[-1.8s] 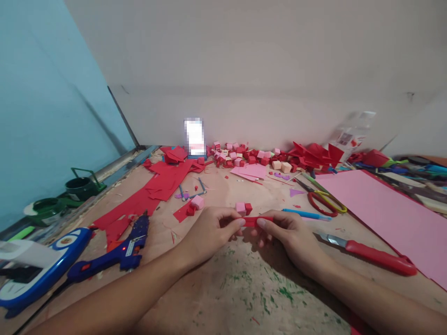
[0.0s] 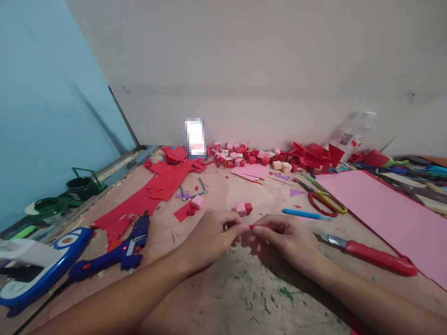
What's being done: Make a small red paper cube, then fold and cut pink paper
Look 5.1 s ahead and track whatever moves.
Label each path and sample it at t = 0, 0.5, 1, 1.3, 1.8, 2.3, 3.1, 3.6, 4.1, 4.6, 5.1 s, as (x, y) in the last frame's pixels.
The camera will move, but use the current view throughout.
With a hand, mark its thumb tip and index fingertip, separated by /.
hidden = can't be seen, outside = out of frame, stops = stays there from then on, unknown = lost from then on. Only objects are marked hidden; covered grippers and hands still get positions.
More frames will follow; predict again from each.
small red paper strip: (251, 227) (250, 224) (251, 227) (251, 226) (252, 231) (255, 236) (253, 231) (253, 236) (252, 240) (250, 241) (251, 229)
left hand: (247, 228)/(247, 243) (246, 222)/(248, 233) (250, 232)/(254, 233) (248, 229)/(255, 233) (251, 234)/(255, 235) (254, 236)/(254, 238) (253, 234)/(254, 235) (253, 236)/(254, 235) (255, 240)/(251, 243) (252, 235)/(250, 229) (252, 239)/(255, 227)
right hand: (251, 228)/(248, 238) (252, 225)/(249, 229) (254, 230)/(250, 238) (256, 228)/(251, 236) (256, 230)/(251, 239) (255, 233)/(252, 245) (255, 232)/(248, 236) (259, 231)/(253, 238) (255, 237)/(250, 245) stops

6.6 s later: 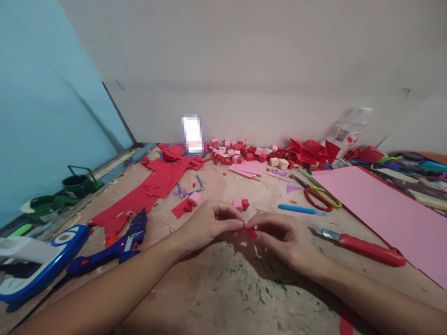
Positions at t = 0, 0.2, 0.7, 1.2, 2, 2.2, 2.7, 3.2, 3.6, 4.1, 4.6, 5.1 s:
small red paper strip: (250, 232) (249, 235) (246, 222) (248, 218) (246, 224) (246, 222) (249, 224) (250, 226) (250, 226) (250, 226) (249, 221) (250, 222)
left hand: (249, 227)/(246, 229) (249, 229)/(248, 229) (245, 221)/(243, 219) (250, 224)/(246, 218) (244, 222)/(248, 222) (244, 222)/(249, 222) (244, 223)/(250, 226) (246, 224)/(251, 228) (246, 225)/(252, 229) (246, 226)/(252, 230) (245, 218)/(249, 222) (247, 221)/(250, 224)
right hand: (252, 235)/(247, 238) (250, 238)/(243, 239) (249, 230)/(247, 219) (257, 219)/(252, 222) (251, 226)/(245, 230) (251, 227)/(248, 228) (250, 225)/(251, 223) (249, 227)/(251, 226) (250, 229)/(255, 225) (249, 230)/(256, 228) (251, 222)/(250, 229) (253, 226)/(257, 237)

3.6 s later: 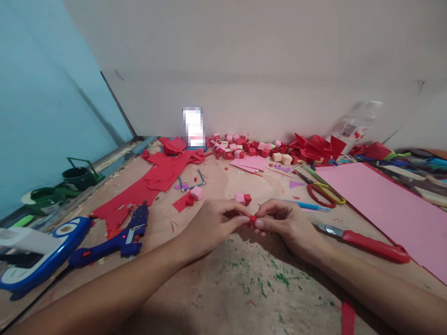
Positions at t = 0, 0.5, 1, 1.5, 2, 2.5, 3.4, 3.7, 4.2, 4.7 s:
left hand: (249, 219)/(254, 224) (249, 221)/(254, 225) (247, 212)/(252, 216) (250, 216)/(253, 219) (251, 215)/(252, 214) (254, 222)/(252, 226) (250, 222)/(255, 226) (252, 223)/(253, 224) (249, 222)/(253, 226) (250, 221)/(251, 220)
right hand: (253, 224)/(258, 220) (252, 224)/(258, 223) (254, 216)/(253, 224) (256, 220)/(259, 232) (255, 219)/(250, 210) (247, 223)/(246, 227) (251, 223)/(248, 222) (252, 222)/(248, 226) stops

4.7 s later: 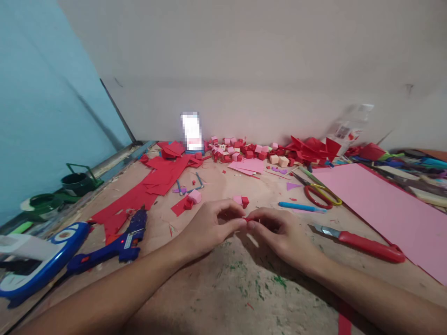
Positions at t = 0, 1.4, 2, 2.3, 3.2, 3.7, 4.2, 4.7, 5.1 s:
right hand: (248, 223)/(242, 230) (247, 226)/(246, 231) (246, 230)/(239, 230) (245, 231)/(241, 232) (247, 224)/(242, 228) (249, 221)/(247, 217) (248, 226)/(248, 219) (249, 226)/(249, 226) (247, 229)/(245, 217)

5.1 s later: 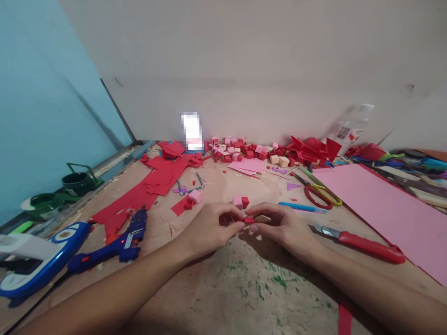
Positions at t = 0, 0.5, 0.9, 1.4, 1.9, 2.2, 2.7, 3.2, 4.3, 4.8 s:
small red paper strip: (249, 220) (253, 215) (233, 240) stops
joined pink and red paper cubes: (241, 202) (241, 205) (241, 206) (247, 214) (244, 214) (245, 213) (244, 213) (243, 215) (246, 218) (246, 221)
left hand: (244, 227)/(249, 229) (239, 214)/(242, 203) (241, 217)/(244, 205) (249, 225)/(254, 208) (247, 220)/(251, 204) (248, 218)/(248, 208) (251, 220)/(248, 214) (248, 226)/(247, 214) (250, 230)/(250, 218) (253, 226)/(256, 222)
right hand: (248, 230)/(245, 218) (258, 212)/(252, 212) (259, 211)/(255, 211) (250, 216)/(249, 212) (248, 219)/(249, 217) (250, 216)/(250, 210) (251, 219)/(246, 217) (252, 221)/(247, 217) (248, 221)/(250, 215) (244, 223)/(248, 220)

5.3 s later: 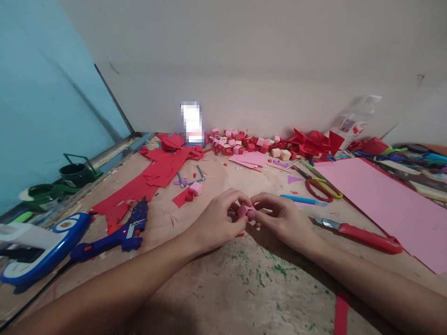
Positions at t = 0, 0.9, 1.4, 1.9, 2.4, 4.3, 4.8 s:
small red paper strip: (240, 235) (240, 235) (243, 231) (246, 226) (250, 221) (246, 210) (244, 218)
joined pink and red paper cubes: (246, 212) (234, 197) (234, 201) (232, 203) (233, 204) (238, 206) (238, 206)
blue hot glue gun: (126, 232) (126, 232) (126, 232) (126, 232) (126, 232) (118, 232) (164, 246)
left hand: (250, 215)/(254, 213) (234, 204)/(240, 195) (235, 207)/(238, 200) (232, 206)/(240, 201) (234, 207)/(241, 201) (97, 244)/(113, 224) (159, 271)/(170, 281)
right hand: (246, 212)/(247, 212) (245, 230)/(237, 234) (235, 235)/(242, 237) (241, 232)/(241, 235) (250, 225)/(246, 229) (253, 213)/(249, 217) (248, 220)/(249, 223)

